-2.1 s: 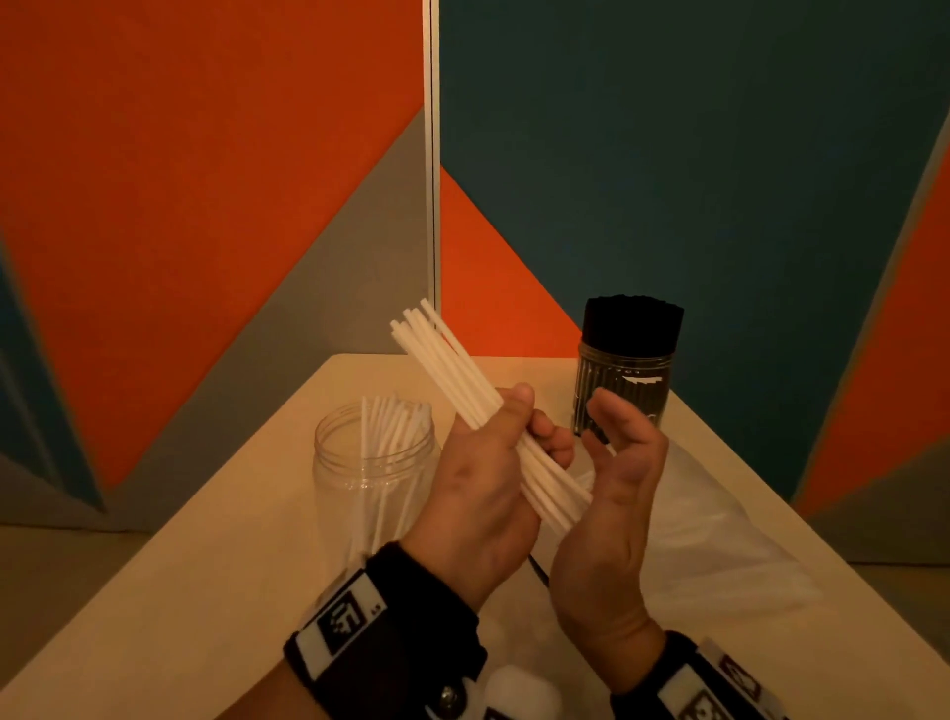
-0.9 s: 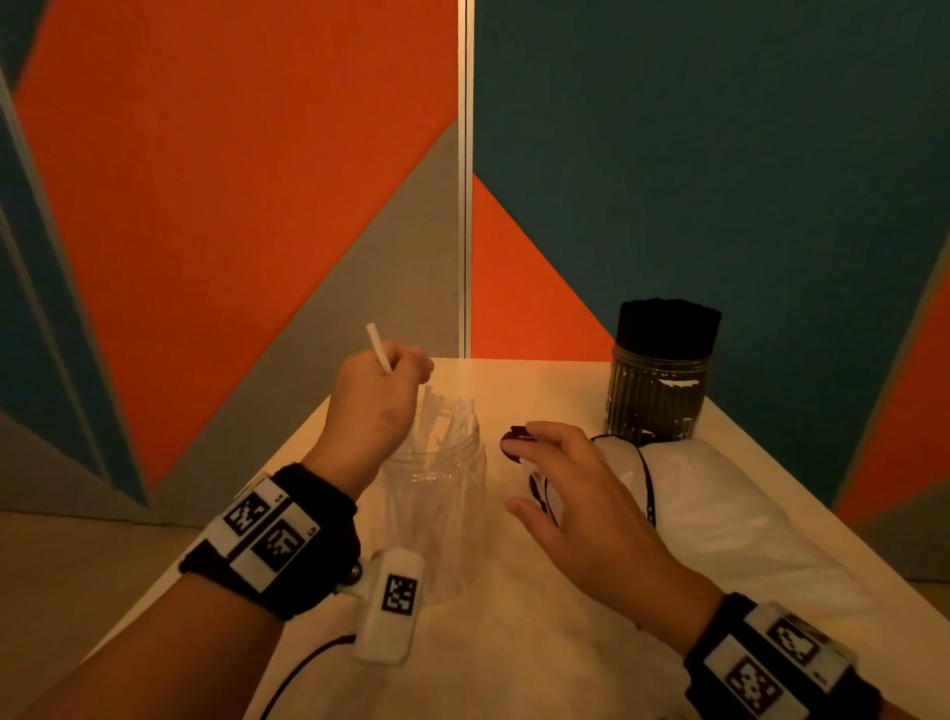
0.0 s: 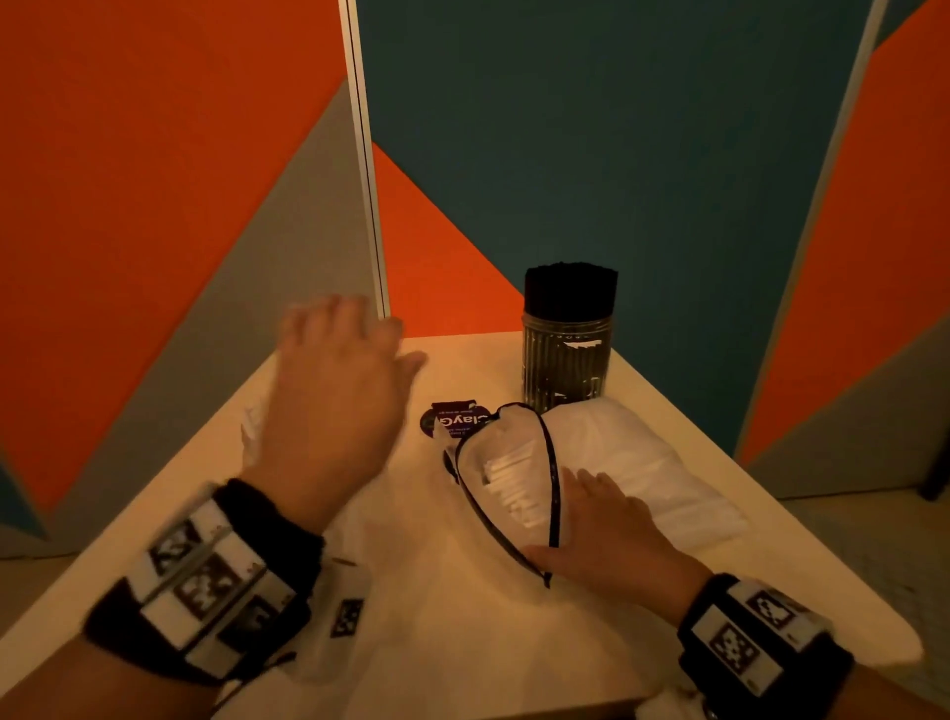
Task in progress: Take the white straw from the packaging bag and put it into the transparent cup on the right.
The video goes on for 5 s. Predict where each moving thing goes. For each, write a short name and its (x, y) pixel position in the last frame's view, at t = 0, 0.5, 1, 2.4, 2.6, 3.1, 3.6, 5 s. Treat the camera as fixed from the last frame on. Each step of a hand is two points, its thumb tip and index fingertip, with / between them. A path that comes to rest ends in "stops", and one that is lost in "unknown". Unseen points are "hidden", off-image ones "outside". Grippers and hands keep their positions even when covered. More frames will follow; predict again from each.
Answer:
bundle of white straws: hidden hidden hidden (406, 488) (424, 488) (475, 473) (438, 392) (270, 372)
left hand: (419, 354)/(390, 342) (530, 474)/(530, 468) (530, 448)/(524, 420) (390, 523)/(389, 505) (414, 532)/(409, 518) (507, 499)/(502, 495) (472, 370)/(473, 375) (293, 314)/(267, 291)
right hand: (515, 548)/(562, 461) (510, 565)/(564, 471) (510, 566)/(560, 475) (494, 557)/(532, 484) (547, 396)/(539, 370) (501, 313)/(473, 328) (575, 396)/(500, 397) (341, 475)/(336, 414)

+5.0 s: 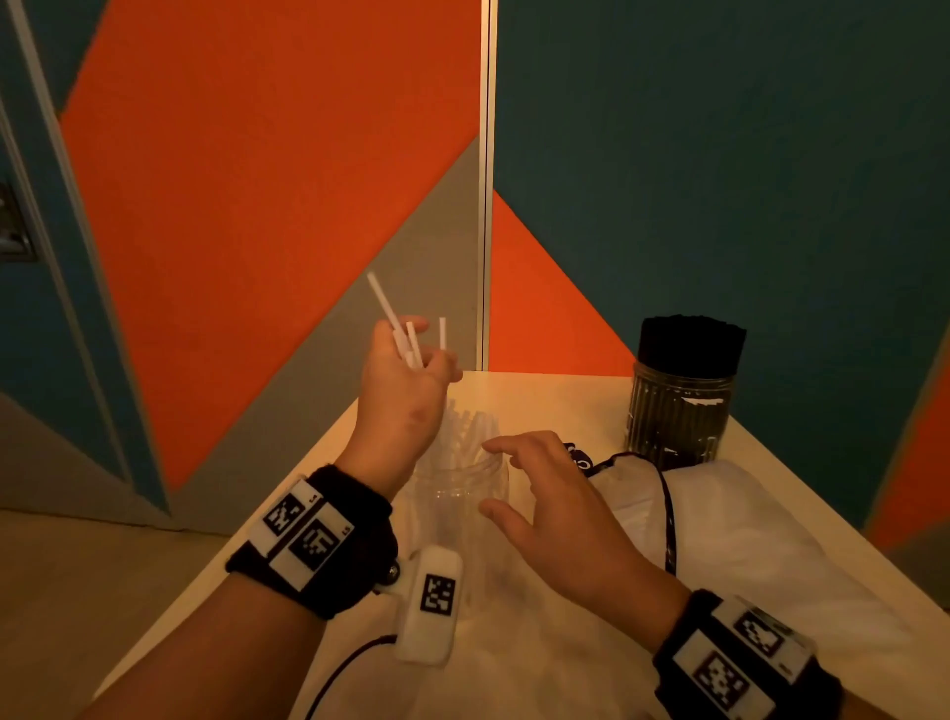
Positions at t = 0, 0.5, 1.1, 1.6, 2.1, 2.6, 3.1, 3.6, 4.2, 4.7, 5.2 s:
bundle of white straws: (426, 401) (445, 442) hidden hidden hidden hidden hidden hidden hidden hidden hidden
bundle of white straws: hidden hidden hidden hidden hidden hidden (568, 526) (587, 522) (654, 489) (571, 405) (595, 444)
left hand: (451, 352)/(432, 329) (444, 338)/(431, 302) (524, 426)/(519, 406) (602, 484)/(601, 501) (645, 520)/(643, 528) (647, 513)/(636, 524) (558, 551)/(549, 533) (580, 563)/(573, 556) (691, 537)/(684, 540) (609, 380)/(612, 385) (644, 434)/(652, 452)
right hand: (479, 505)/(479, 447) (479, 507)/(480, 447) (486, 515)/(489, 447) (622, 579)/(680, 481) (622, 623)/(683, 534) (623, 622)/(675, 542) (624, 624)/(676, 546) (743, 438)/(720, 414) (676, 360)/(667, 389) (755, 459)/(665, 449) (634, 455)/(579, 472)

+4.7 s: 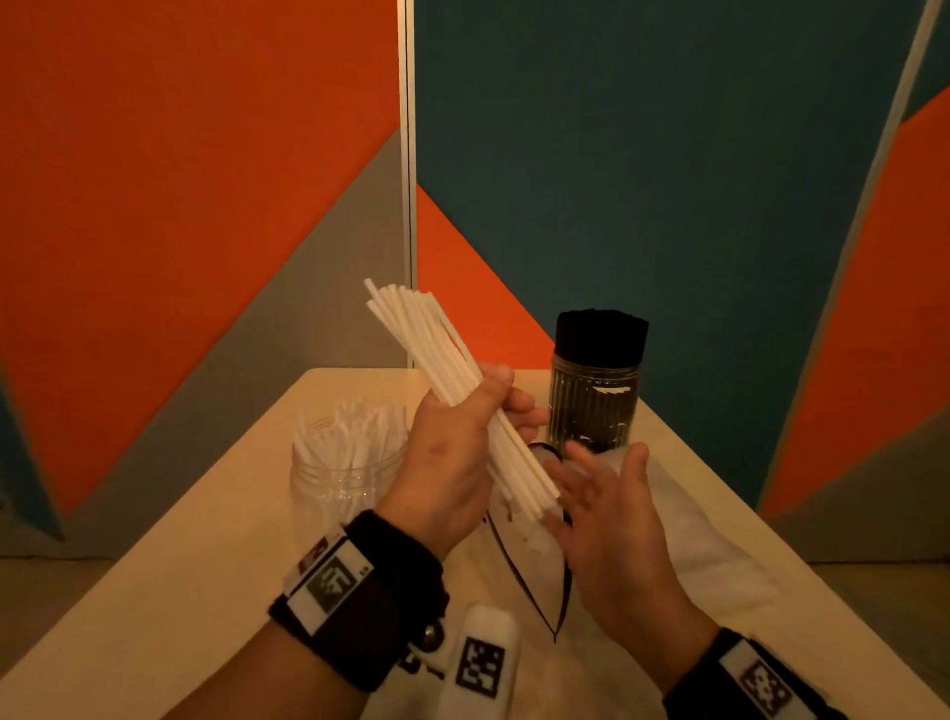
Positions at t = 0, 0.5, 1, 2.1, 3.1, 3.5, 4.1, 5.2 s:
bundle of white straws: (468, 398) (496, 435) (468, 451) (308, 359) (362, 458) hidden hidden hidden
left hand: (507, 372)/(510, 377) (538, 424)/(546, 440) (505, 430)/(530, 453) (334, 295)/(326, 303) (375, 358)/(330, 276) (392, 400)/(399, 362) (416, 413)/(416, 382) (571, 506)/(558, 515)
right hand: (641, 442)/(567, 437) (537, 444)/(486, 464) (494, 459)/(460, 473) (407, 472)/(384, 455) (380, 484)/(391, 467) (380, 487)/(388, 465) (419, 489)/(423, 416) (533, 636)/(581, 525)

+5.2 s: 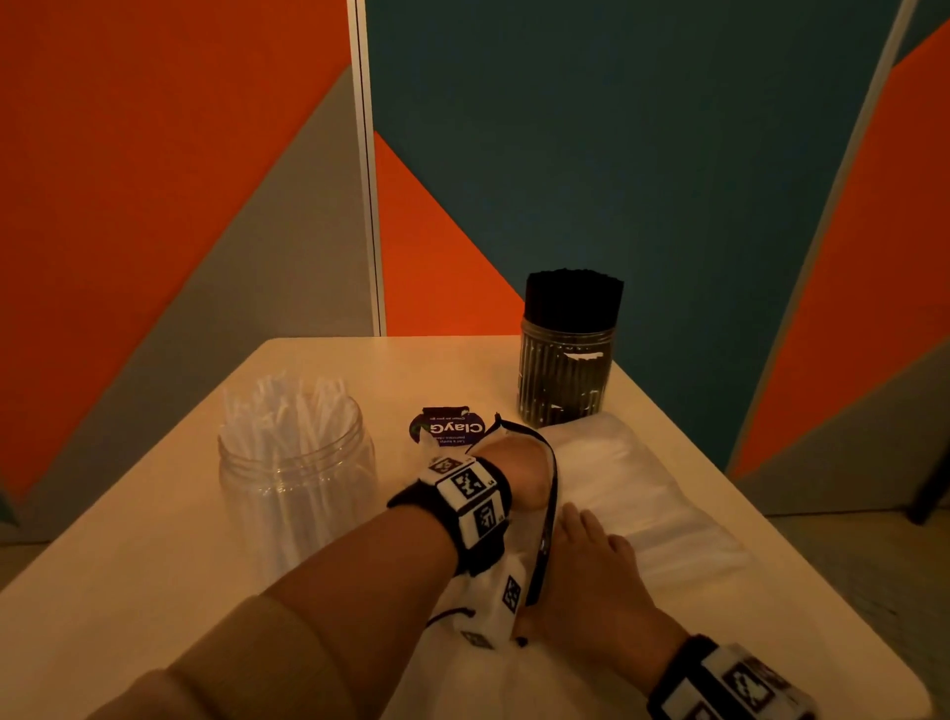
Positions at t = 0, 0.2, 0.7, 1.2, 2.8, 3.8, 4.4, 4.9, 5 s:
bundle of white straws: hidden hidden (470, 489) (399, 492) (440, 441) (224, 332) (285, 382) (286, 423) (284, 445)
left hand: (536, 481)/(523, 490) (532, 488)/(523, 490) (440, 519)/(444, 504) (411, 535)/(401, 534) (488, 457)/(503, 478) (257, 275)/(256, 289) (312, 349)/(303, 378) (339, 398)/(322, 326) (306, 362)/(263, 277)
right hand: (495, 618)/(548, 499) (491, 618)/(549, 498) (477, 621)/(555, 501) (546, 453)/(570, 379) (452, 479)/(429, 457) (340, 464)/(317, 446) (321, 473)/(325, 455) stops

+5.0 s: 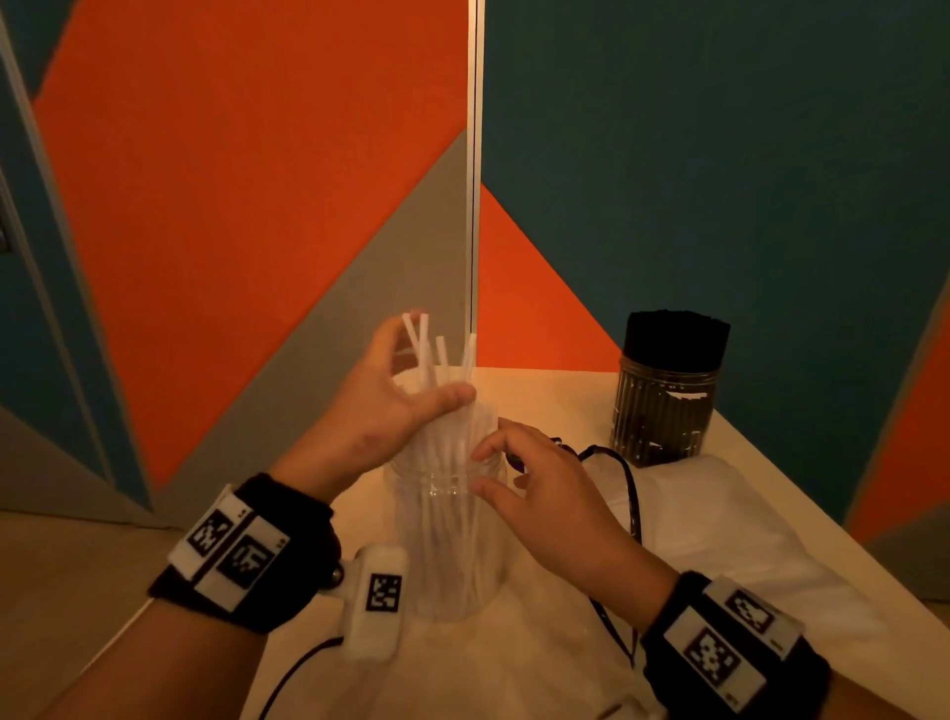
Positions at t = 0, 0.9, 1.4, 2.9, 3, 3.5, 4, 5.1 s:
bundle of white straws: hidden hidden hidden hidden hidden (582, 529) (564, 544) (603, 512)
left hand: (469, 384)/(433, 313) (503, 386)/(508, 354) (463, 338)/(474, 324) (650, 508)/(647, 504) (648, 510)/(643, 513) (559, 556)/(553, 546) (542, 585)/(542, 586) (567, 502)/(567, 483)
right hand: (468, 481)/(473, 463) (471, 479)/(481, 460) (488, 480)/(518, 435) (599, 652)/(657, 544) (601, 652)/(656, 543) (598, 646)/(660, 553) (758, 415)/(681, 417) (625, 561)/(635, 568)

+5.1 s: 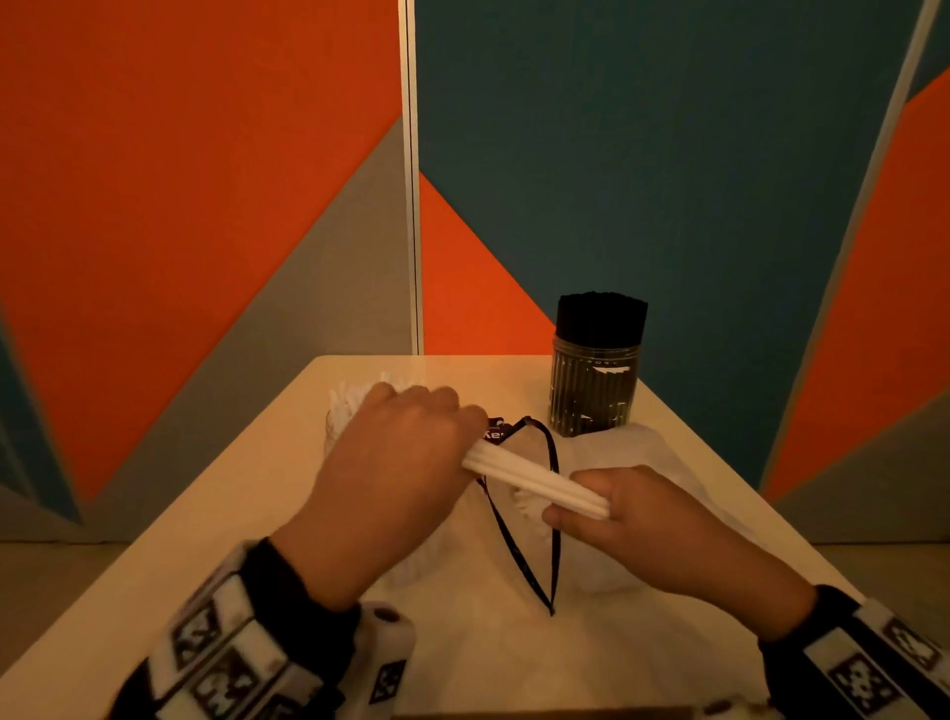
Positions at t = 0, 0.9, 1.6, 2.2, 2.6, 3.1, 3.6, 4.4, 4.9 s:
bundle of white straws: (520, 472) (488, 502) (510, 349) (459, 297) (429, 357) (422, 413) hidden hidden hidden
left hand: (485, 464)/(485, 448) (521, 371)/(466, 422) (436, 426)/(392, 355) (406, 384)/(387, 382) (392, 370)/(394, 385) (379, 269)/(400, 251) (450, 372)/(457, 373) (526, 500)/(529, 504) (577, 485)/(570, 473)
right hand: (540, 514)/(551, 520) (444, 546)/(493, 576) (463, 327)/(483, 367) (426, 263)/(431, 309) (385, 330)/(399, 360) (379, 362)/(396, 361) (411, 408)/(410, 396) (536, 582)/(594, 498) (539, 592)/(592, 500)

